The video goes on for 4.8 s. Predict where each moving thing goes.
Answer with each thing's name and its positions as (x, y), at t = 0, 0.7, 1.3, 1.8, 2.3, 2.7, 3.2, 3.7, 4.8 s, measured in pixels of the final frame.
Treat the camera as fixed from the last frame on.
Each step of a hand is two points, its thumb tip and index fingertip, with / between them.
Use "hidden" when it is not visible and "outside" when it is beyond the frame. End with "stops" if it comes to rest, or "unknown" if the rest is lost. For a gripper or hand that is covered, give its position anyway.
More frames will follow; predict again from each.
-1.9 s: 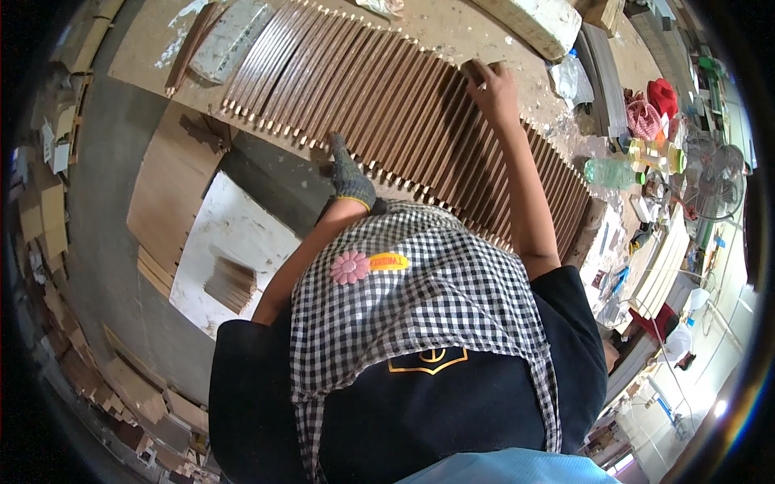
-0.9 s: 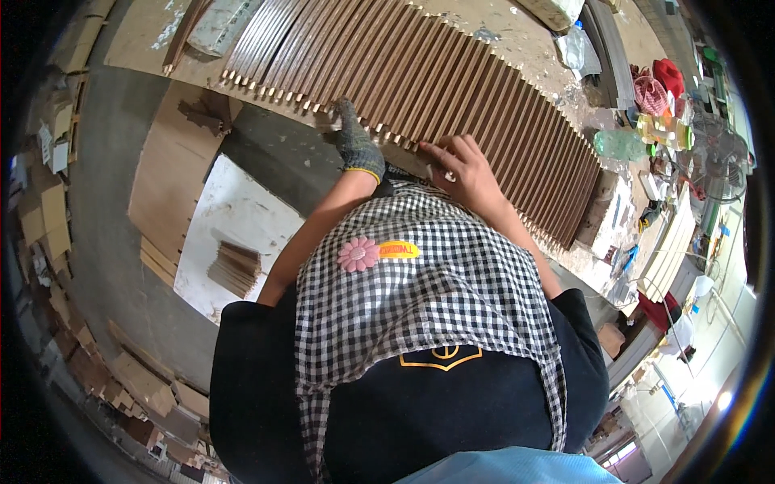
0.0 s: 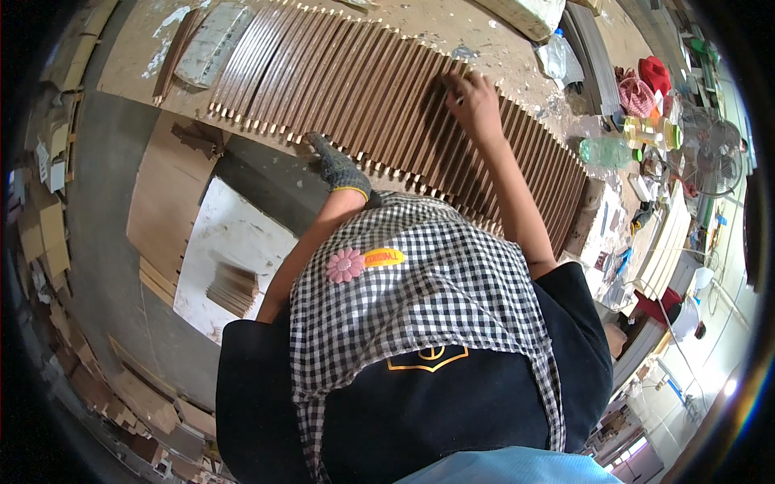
small brown sanding block: (449, 83) (436, 105) (457, 96) (454, 114) (430, 151) (473, 86) (429, 179) (464, 91) (480, 59)
left hand: (340, 181)/(330, 150) (351, 171)/(333, 152) (347, 171)/(331, 146) (353, 169)/(339, 143) (328, 137)/(337, 129) (329, 123)/(327, 147) (335, 122)/(334, 133) (350, 117)/(342, 131) (340, 125)/(343, 129)
right hand: (452, 96)/(455, 72) (446, 115)/(438, 94) (460, 111)/(461, 85) (455, 123)/(456, 105) (441, 163)/(439, 139) (473, 100)/(476, 82) (441, 191)/(434, 169) (467, 105)/(469, 84) (479, 63)/(482, 46)

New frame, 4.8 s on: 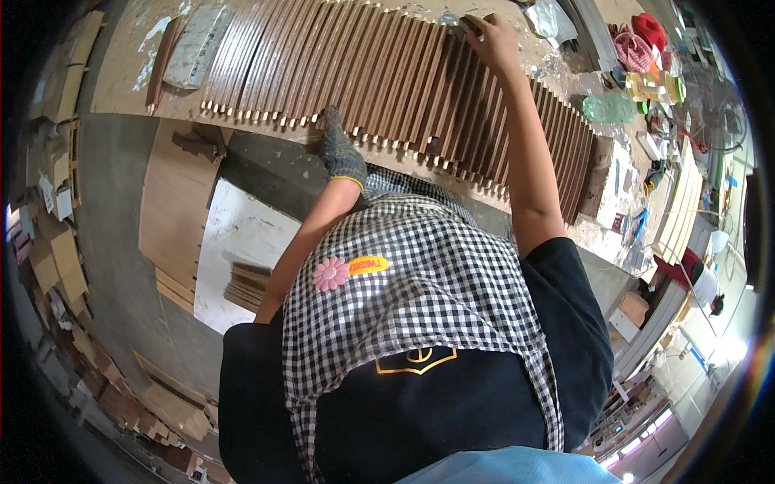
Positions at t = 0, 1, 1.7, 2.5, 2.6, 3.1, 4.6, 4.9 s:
small brown sanding block: (467, 25) (502, 85) (453, 62) (449, 106) (448, 117) (477, 51) (472, 117) (484, 54)
left hand: (326, 113)/(331, 117) (390, 187)/(379, 141) (434, 171)/(433, 121) (430, 166)/(442, 140) (428, 164)/(440, 139) (436, 164)/(440, 131) (440, 182)/(457, 166) (442, 177)/(454, 170)
right hand: (467, 30)/(468, 12) (503, 98)/(509, 82) (458, 75)/(454, 54) (460, 118)/(456, 93) (456, 135)/(450, 110) (479, 63)/(482, 40) (480, 134)/(478, 107) (486, 62)/(485, 42)

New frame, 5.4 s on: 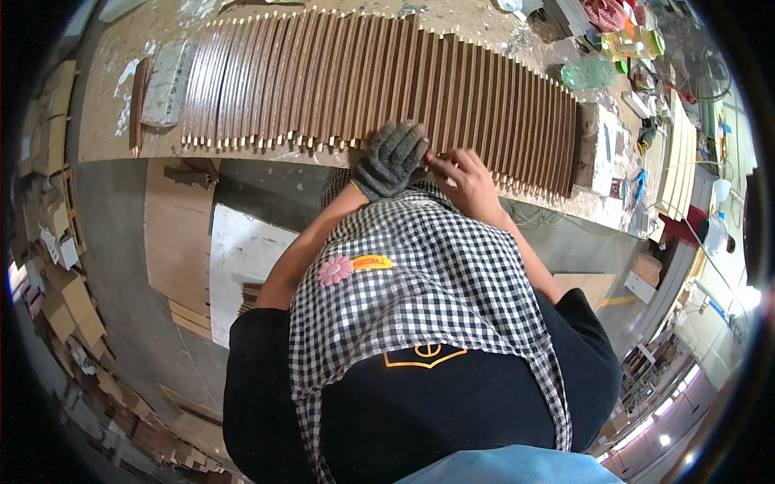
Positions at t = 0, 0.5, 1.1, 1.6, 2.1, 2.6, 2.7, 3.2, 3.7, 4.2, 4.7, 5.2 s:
small brown sanding block: (431, 162) (444, 77) (446, 89) (447, 110) (454, 151) (468, 36) (470, 31) (449, 180) (465, 84) (469, 78) (482, 153) (484, 37)
left hand: (418, 158)/(425, 138) (430, 171)/(442, 151) (429, 172)/(444, 153) (423, 163)/(435, 143) (427, 176)/(442, 160) (430, 167)/(454, 164) (430, 166)/(454, 163) (428, 171)/(441, 145) (432, 175)/(451, 160) (433, 170)/(447, 147) (439, 179)/(458, 162) (440, 177)/(462, 168)
right hand: (440, 178)/(429, 158) (457, 87)/(449, 70) (453, 99)/(449, 82) (452, 118)/(450, 103) (464, 163)/(456, 146) (468, 41)/(462, 30) (470, 35)/(470, 24) (459, 191)/(453, 172) (474, 93)/(467, 78) (476, 87)/(474, 71) (486, 171)/(487, 149) (489, 44)/(485, 29)

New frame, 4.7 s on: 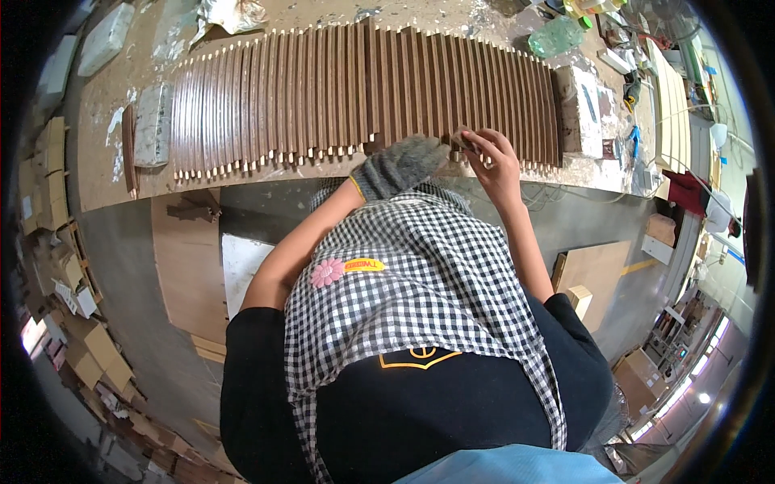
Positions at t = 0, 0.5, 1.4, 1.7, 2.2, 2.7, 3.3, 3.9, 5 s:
small brown sanding block: (463, 139) (445, 26) (457, 138) (450, 52) (452, 117) (464, 135) (456, 46) (500, 161) (437, 119)
left hand: (428, 174)/(442, 153) (428, 171)/(448, 159) (434, 179)/(451, 162) (431, 174)/(452, 161) (432, 177)/(453, 166) (436, 163)/(461, 160) (439, 181)/(459, 168) (430, 177)/(453, 173) (442, 183)/(446, 157)
right hand: (470, 156)/(467, 134) (451, 32)/(444, 18) (468, 154)/(461, 136) (459, 65)/(449, 47) (464, 131)/(454, 112) (472, 151)/(467, 133) (463, 57)/(457, 41) (511, 171)/(498, 162) (450, 125)/(436, 113)

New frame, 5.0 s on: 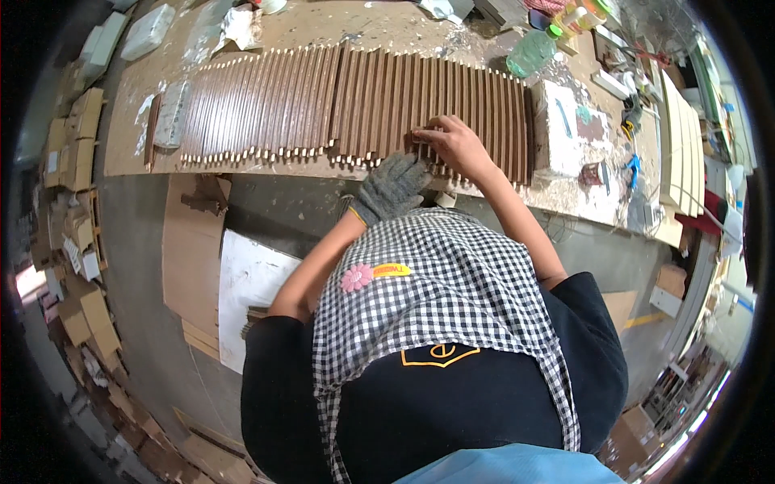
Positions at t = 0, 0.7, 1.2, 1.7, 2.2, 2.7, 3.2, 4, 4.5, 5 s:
small brown sanding block: (418, 137) (426, 103) (438, 113) (433, 149) (451, 66) (450, 173) (456, 54) (453, 140) (456, 81) (468, 159)
left hand: (420, 201)/(426, 176) (414, 189)/(395, 150) (434, 188)/(408, 134) (435, 184)/(409, 132) unknown
right hand: (431, 144)/(417, 131) (435, 112)/(423, 96) (449, 125)/(439, 108) (450, 149)/(434, 146) (463, 67)/(451, 54) (467, 177)/(446, 165) (460, 63)/(451, 48) (470, 146)/(452, 133) (456, 95)/(456, 78) (472, 175)/(470, 150)

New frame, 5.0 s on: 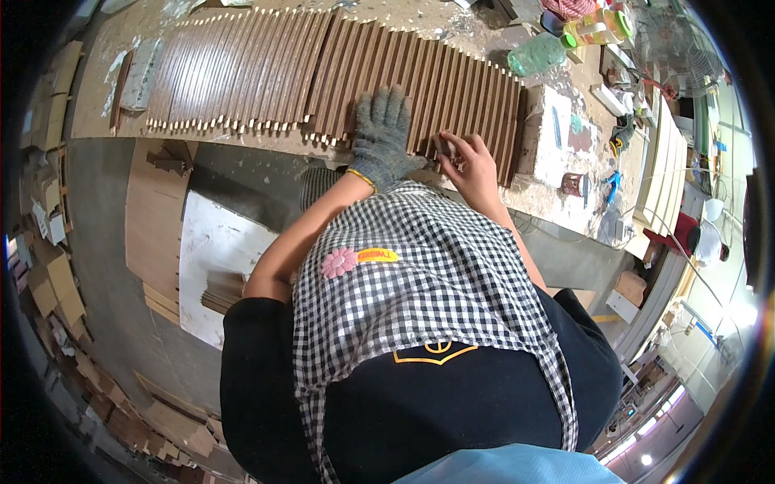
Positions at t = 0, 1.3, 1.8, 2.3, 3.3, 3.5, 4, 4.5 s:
small brown sanding block: (442, 144) (445, 142) (465, 51) (455, 177) (448, 141) (458, 174) (473, 67) (455, 162)
left hand: (425, 162)/(405, 97) (426, 156)/(422, 99) (437, 173)/(427, 103) (436, 172)/(427, 104) (438, 172)/(433, 107) (443, 171)/(438, 109) (449, 173)/(443, 106) (441, 169)/(442, 105)
right hand: (444, 161)/(446, 135) (444, 156)/(448, 131) (462, 58)/(467, 41) (454, 191)/(454, 167) (449, 147)/(453, 125) (456, 187)/(464, 167) (469, 74)/(476, 59) (454, 176)/(460, 153)

